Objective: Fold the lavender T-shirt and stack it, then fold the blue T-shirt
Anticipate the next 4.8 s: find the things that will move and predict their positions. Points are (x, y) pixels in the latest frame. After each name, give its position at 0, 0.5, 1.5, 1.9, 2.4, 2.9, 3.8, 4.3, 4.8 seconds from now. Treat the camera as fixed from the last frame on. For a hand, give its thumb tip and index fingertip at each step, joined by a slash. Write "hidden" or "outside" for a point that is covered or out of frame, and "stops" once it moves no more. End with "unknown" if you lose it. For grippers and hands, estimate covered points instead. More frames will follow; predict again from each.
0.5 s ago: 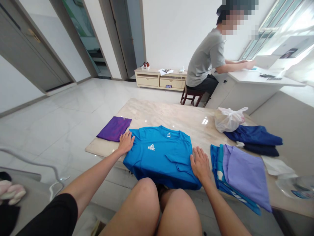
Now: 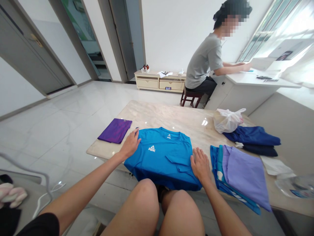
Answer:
bright blue T-shirt: (161, 157) (165, 158) (167, 157) (165, 157) (162, 159) (163, 159) (165, 147) (162, 151) (160, 154)
left hand: (141, 140)/(141, 130) (152, 150)/(155, 143) (162, 146)/(163, 147) (156, 152)/(160, 144) (146, 143)/(147, 140) (152, 140)/(148, 139) (155, 113)/(154, 113) (144, 133)/(147, 132) (137, 156)/(140, 154)
right hand: (192, 156)/(193, 149) (192, 156)/(193, 149) (193, 156)/(194, 149) (185, 157)/(185, 148) (188, 150)/(188, 147) (179, 147)/(185, 147) (186, 118)/(187, 118) (189, 143)/(186, 139) (182, 171)/(181, 167)

